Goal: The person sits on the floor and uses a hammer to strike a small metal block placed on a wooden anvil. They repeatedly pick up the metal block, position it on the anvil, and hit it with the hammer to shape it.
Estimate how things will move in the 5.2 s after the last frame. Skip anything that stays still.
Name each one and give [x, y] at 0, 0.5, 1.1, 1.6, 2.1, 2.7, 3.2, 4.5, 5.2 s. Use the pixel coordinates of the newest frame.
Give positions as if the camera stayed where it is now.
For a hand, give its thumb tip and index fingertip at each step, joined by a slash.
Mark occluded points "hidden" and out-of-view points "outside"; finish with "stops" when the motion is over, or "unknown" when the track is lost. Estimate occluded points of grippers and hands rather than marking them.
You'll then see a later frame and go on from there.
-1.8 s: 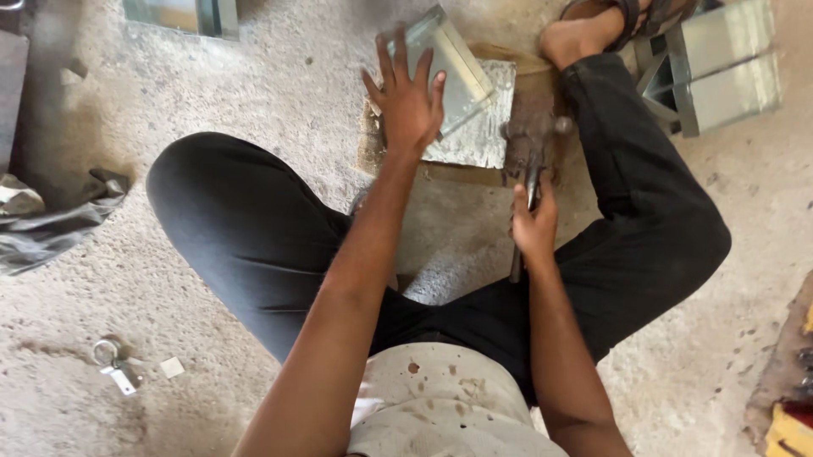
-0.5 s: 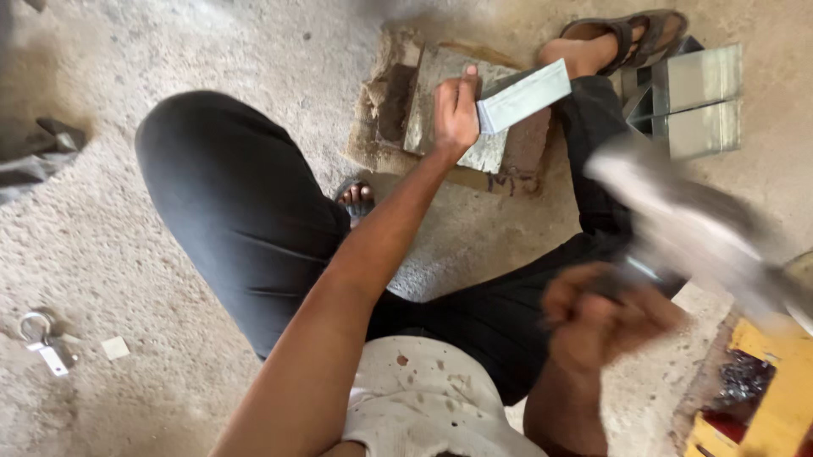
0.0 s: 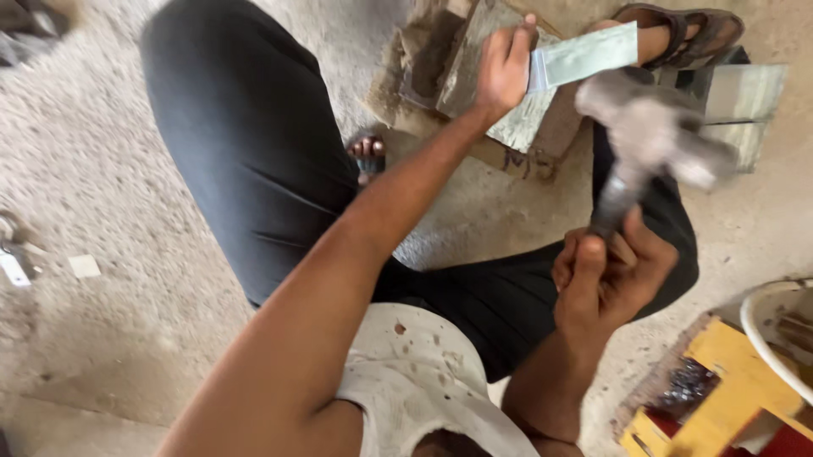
ball-peen hammer: [635, 165] [588, 168] [595, 163] [594, 160] [556, 177] [521, 149] [531, 155] [549, 158] [550, 142]
folded sheet-metal tray: [581, 57] [521, 39] [504, 117] [508, 113] [514, 25] hidden hidden hidden hidden
folded sheet-metal tray: [729, 145] [729, 145] [729, 145] [729, 145] [729, 145] [729, 145] [729, 145] [504, 40] [470, 80]
left hand: [527, 30]/[526, 50] [552, 54]/[534, 59] [501, 78]/[512, 44] [501, 81]/[504, 40] [478, 22]/outside [498, 37]/outside [517, 59]/[511, 35] [481, 73]/[469, 40] [465, 102]/[463, 59]
right hand: [593, 248]/[625, 226] [574, 194]/[587, 186] [583, 183]/[595, 178] [586, 179]/[600, 175] [544, 189]/[565, 181] [536, 160]/[536, 149] [648, 159]/[679, 157] [523, 188]/[528, 177] [551, 142]/[541, 156]

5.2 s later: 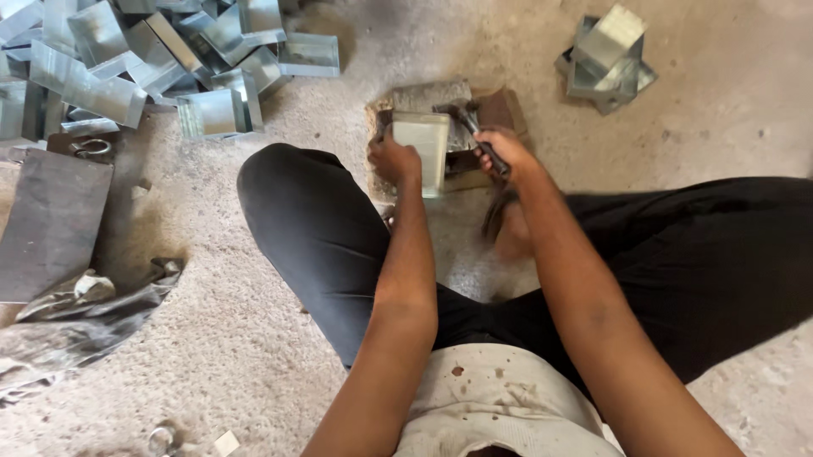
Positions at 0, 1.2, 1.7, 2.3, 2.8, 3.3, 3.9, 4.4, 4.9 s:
ball-peen hammer: [478, 137] [496, 107] [470, 121] [472, 122] [523, 91] [471, 96] [465, 117] [485, 111] [471, 122]
folded sheet-metal tray: [418, 152] [447, 139] [481, 128] [472, 131] [411, 169] [413, 167] [420, 176] stops
left hand: [405, 149]/[388, 129] [399, 128]/[395, 93] [422, 120]/[416, 100] [424, 131]/[414, 110] [410, 125]/[407, 116] [413, 133]/[412, 122] [413, 127]/[412, 119] [414, 142]/[415, 121] [416, 134]/[415, 119]
right hand: [473, 133]/[477, 147] [484, 133]/[501, 113] [472, 166]/[482, 131] [470, 162]/[486, 132] [510, 146]/[534, 111] [479, 134]/[483, 112] [474, 149]/[478, 128] [492, 149]/[499, 130] [481, 151]/[485, 132]

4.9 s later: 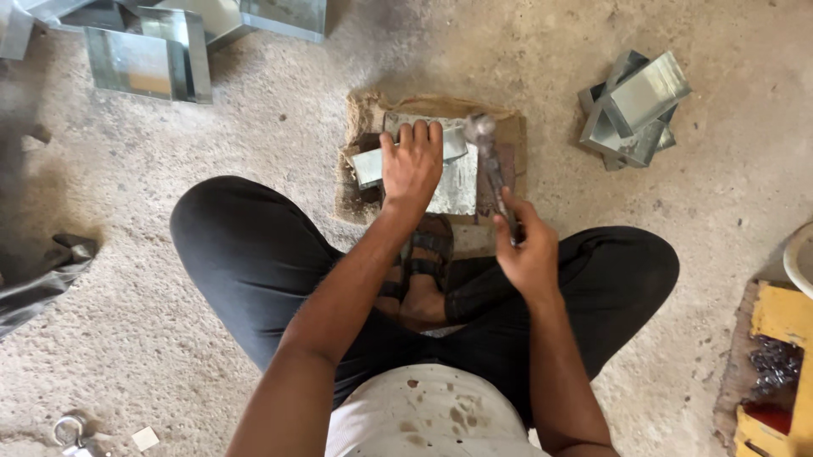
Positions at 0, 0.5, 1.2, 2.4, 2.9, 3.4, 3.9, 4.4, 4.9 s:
ball-peen hammer: [493, 171] [481, 198] [560, 204] [505, 202] [548, 189] [520, 207] [485, 206] [503, 207] [496, 213]
folded sheet-metal tray: [409, 157] [410, 138] [406, 164] [476, 136] [471, 128] [434, 133] [425, 162] [427, 140] [416, 180]
left hand: [423, 153]/[426, 133] [438, 129]/[427, 110] [451, 127]/[424, 154] [428, 129]/[439, 141] [425, 134]/[432, 137] [449, 144]/[445, 139] [398, 147]/[416, 107] [417, 160]/[459, 124] [410, 151]/[441, 127]
right hand: [497, 218]/[507, 194] [475, 229]/[486, 207] [546, 226]/[548, 210] [511, 237]/[514, 210] [518, 230]/[532, 202] [508, 234]/[528, 203] [477, 229]/[494, 192] [490, 221]/[513, 185] [488, 224]/[508, 194]

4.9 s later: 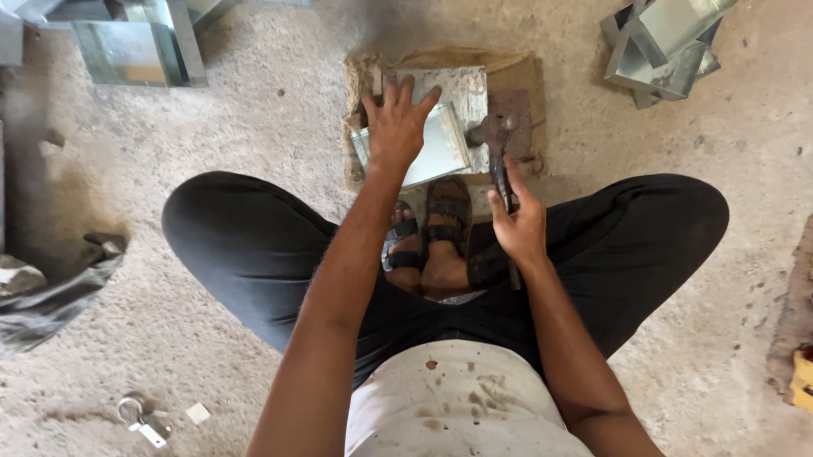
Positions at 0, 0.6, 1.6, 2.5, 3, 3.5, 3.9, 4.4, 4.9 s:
ball-peen hammer: [499, 175] [505, 160] [524, 143] [613, 102] [523, 115] [573, 149] [483, 140] [472, 106] [497, 127]
folded sheet-metal tray: [414, 146] [425, 118] [469, 86] [433, 124] [431, 124] [476, 91] [470, 88] stops
left hand: [404, 115]/[436, 83] [397, 100]/[404, 61] [430, 109]/[425, 80] [437, 119]/[444, 100] [442, 113]/[443, 99] [431, 112]/[428, 79] [429, 106]/[428, 76] [434, 105]/[431, 75] [437, 106]/[431, 78]
right hand: [491, 188]/[510, 153] [494, 185]/[524, 145] [509, 191]/[544, 150] [565, 155]/[612, 108] [528, 153]/[541, 113] [536, 215]/[591, 178] [491, 191]/[503, 151] [486, 160]/[489, 113] [490, 178]/[507, 137]

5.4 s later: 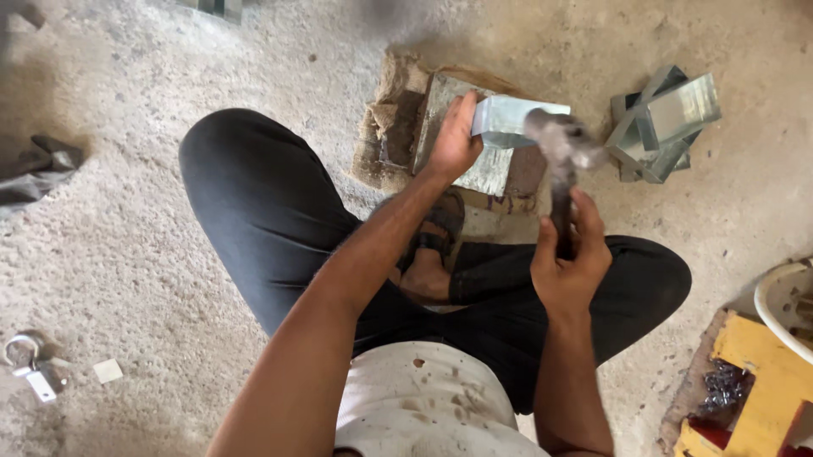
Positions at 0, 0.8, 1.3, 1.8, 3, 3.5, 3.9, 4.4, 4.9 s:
ball-peen hammer: [561, 178] [539, 174] [515, 187] [503, 148] [494, 129] [493, 130] [481, 152] [475, 150] [474, 151]
folded sheet-metal tray: [518, 122] [445, 120] [479, 111] [471, 89] [452, 77] stops
left hand: [475, 126]/[480, 95] [417, 98]/[395, 46] [529, 100]/[540, 70] [540, 58]/[521, 59] [551, 57]/[535, 54] [554, 52]/[537, 51] [555, 56]/[539, 51] [549, 57]/[530, 52] [552, 60]/[529, 47]
right hand: [544, 213]/[575, 186] [522, 197]/[549, 172] [502, 204]/[527, 179] [495, 168]/[507, 147] [499, 148]/[502, 127] [493, 156]/[494, 130] [483, 161]/[484, 137] [477, 160]/[480, 132] [476, 161]/[476, 137]

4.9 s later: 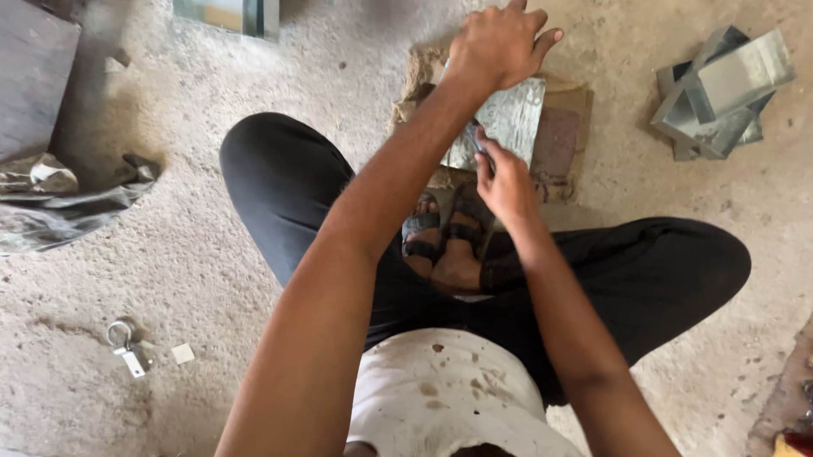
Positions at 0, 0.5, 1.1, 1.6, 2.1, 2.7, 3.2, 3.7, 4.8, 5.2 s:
ball-peen hammer: [479, 137] [525, 149] [559, 175] [640, 177] [573, 201] [563, 169] [546, 179] [529, 178] [551, 163] hidden
folded sheet-metal tray: [457, 66] [470, 83] [483, 116] [474, 127] [556, 97] [540, 83] [477, 75] [474, 87] [524, 62] [508, 73]
left hand: [554, 33]/[532, 24] [499, 32]/[494, 9] [518, 160]/[504, 146] [520, 99]/[491, 115] [504, 99]/[509, 86] [493, 91]/[492, 80] [507, 78]/[492, 72] [437, 78]/[423, 44] [484, 53]/[467, 22] [474, 40]/[447, 6]
right hand: [482, 148]/[480, 123] [527, 174]/[534, 153] [547, 184]/[570, 163] [603, 217]/[639, 197] [554, 243]/[587, 218] [552, 216]/[577, 185] [532, 197]/[559, 174] [526, 203]/[549, 177] [523, 174]/[558, 148] [581, 127]/[630, 100]

